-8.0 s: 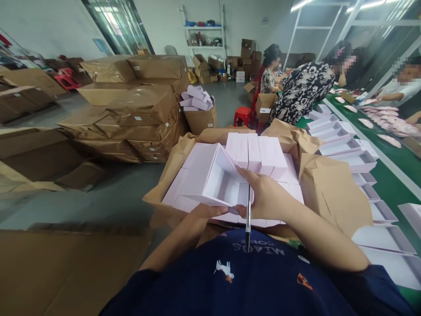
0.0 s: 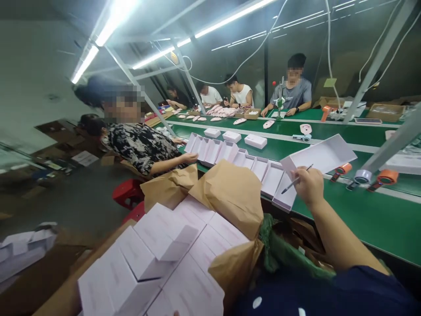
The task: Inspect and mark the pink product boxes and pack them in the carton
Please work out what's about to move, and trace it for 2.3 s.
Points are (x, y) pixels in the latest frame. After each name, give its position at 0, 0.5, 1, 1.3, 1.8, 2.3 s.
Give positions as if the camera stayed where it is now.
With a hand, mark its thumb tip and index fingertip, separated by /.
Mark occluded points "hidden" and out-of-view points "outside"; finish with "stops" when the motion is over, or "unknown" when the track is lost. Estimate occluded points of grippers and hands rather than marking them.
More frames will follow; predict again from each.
pen with black cap: (296, 180) (247, 180) (238, 180) (238, 178) (209, 199) (177, 292)
pink product box: (319, 158) (249, 158) (244, 159) (236, 158) (236, 158) hidden
row of pink product boxes: (135, 259) (135, 259) (135, 259) (135, 259) (140, 252) (116, 296)
right hand: (291, 172)/(293, 177) (242, 177)/(244, 173) (237, 176)/(239, 174) (234, 174)/(238, 175) (191, 199)/(195, 195) (160, 301)/(155, 278)

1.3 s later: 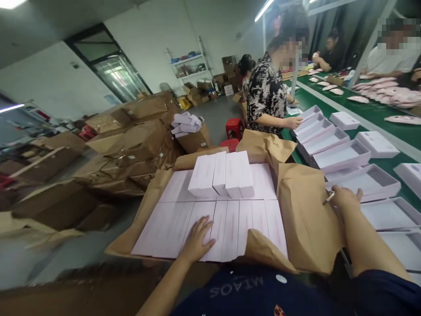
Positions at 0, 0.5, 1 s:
pen with black cap: (330, 198) (286, 191) (223, 222)
row of pink product boxes: (222, 175) (222, 174) (205, 186)
left hand: (212, 236)/(213, 222) (190, 182)/(196, 181) (186, 206)/(190, 193)
right hand: (329, 190)/(334, 196) (273, 176)/(277, 174) (214, 214)/(220, 199)

